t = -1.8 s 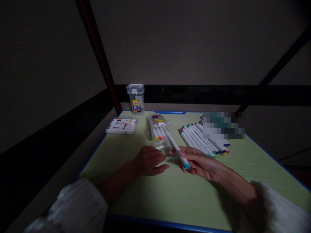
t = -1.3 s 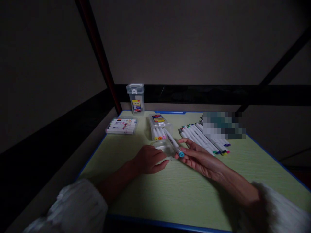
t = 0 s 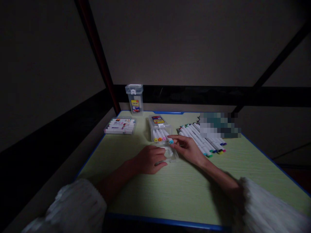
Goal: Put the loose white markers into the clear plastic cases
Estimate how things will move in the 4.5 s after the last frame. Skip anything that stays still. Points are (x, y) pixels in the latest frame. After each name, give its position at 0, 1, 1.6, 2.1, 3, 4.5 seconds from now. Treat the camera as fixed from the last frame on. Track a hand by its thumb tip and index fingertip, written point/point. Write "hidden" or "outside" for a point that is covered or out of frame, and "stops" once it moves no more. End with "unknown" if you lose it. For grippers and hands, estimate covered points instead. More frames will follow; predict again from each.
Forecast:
white marker with red cap: (189, 135) (189, 135) (189, 135) (189, 135) (192, 143) (187, 137)
left hand: (167, 163)/(162, 163) (167, 164)/(162, 163) (166, 163)/(161, 163) (164, 163)/(158, 161) (155, 143)/(150, 152) (156, 144)/(151, 152)
right hand: (171, 145)/(166, 137) (173, 142)/(173, 142) (173, 141)/(170, 141) (198, 136)/(196, 137) (193, 146)/(199, 149) (188, 142)/(196, 149)

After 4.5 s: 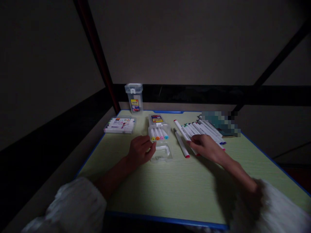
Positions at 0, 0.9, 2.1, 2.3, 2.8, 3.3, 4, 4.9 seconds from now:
white marker with red cap: (186, 136) (174, 138) (162, 154) (157, 158) (154, 143) (156, 138) (156, 136) (155, 133)
left hand: (155, 143)/(150, 151) (158, 148)/(155, 134) (158, 163)/(156, 156) (154, 169)/(150, 164) (155, 153)/(155, 151) (157, 144)/(158, 143) (155, 140)/(156, 136) (158, 143)/(156, 136)
right hand: (187, 141)/(196, 149) (186, 143)/(188, 143) (179, 149)/(177, 143) (180, 147)/(177, 139) (181, 146)/(178, 139) stops

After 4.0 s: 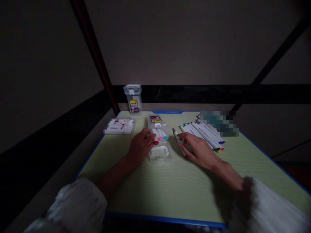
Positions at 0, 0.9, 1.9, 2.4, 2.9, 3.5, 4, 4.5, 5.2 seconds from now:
white marker with green cap: hidden hidden (195, 139) (195, 139) (193, 140) (188, 139) (188, 139) (188, 135) (188, 125)
white marker with teal cap: hidden hidden (192, 140) (192, 140) (189, 140) (184, 142) stops
right hand: (180, 145)/(177, 140) (181, 145)/(177, 139) (207, 135)/(207, 137) (207, 140)/(210, 141) (206, 140)/(209, 141) (191, 146)/(198, 147) (191, 145)/(197, 148) (191, 141)/(196, 145) (192, 135)/(196, 138)

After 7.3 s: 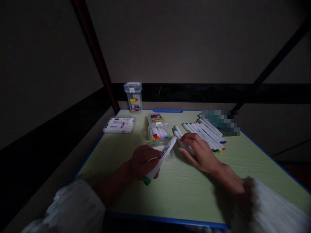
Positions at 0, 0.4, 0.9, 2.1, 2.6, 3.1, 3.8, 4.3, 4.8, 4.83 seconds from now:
white marker with green cap: (163, 151) (159, 148) (162, 140) (160, 134) (160, 132) stops
right hand: (181, 149)/(178, 143) (180, 149)/(178, 144) (178, 154)/(174, 149) (167, 154)/(162, 138) (165, 151)/(161, 136) (171, 155)/(169, 150) (171, 159)/(172, 160) (207, 132)/(206, 133) (203, 136)/(206, 137) (203, 136)/(206, 137)

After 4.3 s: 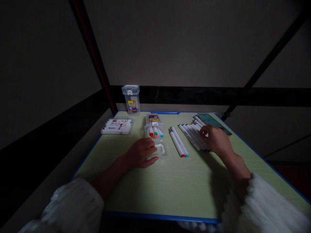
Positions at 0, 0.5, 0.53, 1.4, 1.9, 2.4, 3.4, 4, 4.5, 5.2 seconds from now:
white marker with black cap: (197, 136) (197, 136) (197, 136) (191, 139) (191, 139) (190, 122) (171, 141) (162, 153) (162, 161) (159, 146)
white marker with mint green cap: (190, 137) (190, 137) (190, 137) (181, 139) (176, 133) stops
white marker with purple cap: (194, 137) (194, 137) (194, 137) (185, 139) (180, 134) stops
left hand: (158, 158)/(156, 153) (158, 157)/(156, 153) (158, 157)/(156, 153) (158, 157)/(155, 154) (158, 156)/(155, 154) (158, 154)/(155, 154) (159, 153)/(158, 141) (162, 161)/(162, 155) (166, 165)/(169, 165) (161, 152)/(165, 150)
right hand: (201, 132)/(200, 133) (198, 137)/(201, 138) (197, 137)/(200, 138) (189, 140)/(194, 143) (189, 140)/(194, 144) (191, 129)/(195, 134) (181, 143)/(180, 140) (176, 149)/(174, 146) (169, 150)/(163, 145) (168, 151)/(159, 140)

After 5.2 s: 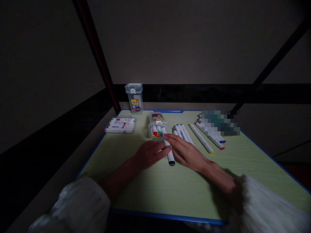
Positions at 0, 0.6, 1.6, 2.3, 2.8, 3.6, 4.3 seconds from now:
white marker with black cap: (168, 147) (166, 142) (166, 135) (164, 132) stops
left hand: (166, 151)/(169, 149) (165, 149)/(168, 144) (161, 146)/(167, 140) (162, 145)/(165, 135) (161, 145)/(164, 133) (161, 145)/(164, 134) (161, 145)/(163, 136)
right hand: (172, 150)/(163, 139) (171, 160)/(178, 163) (171, 149)/(166, 142) (170, 145)/(166, 136) stops

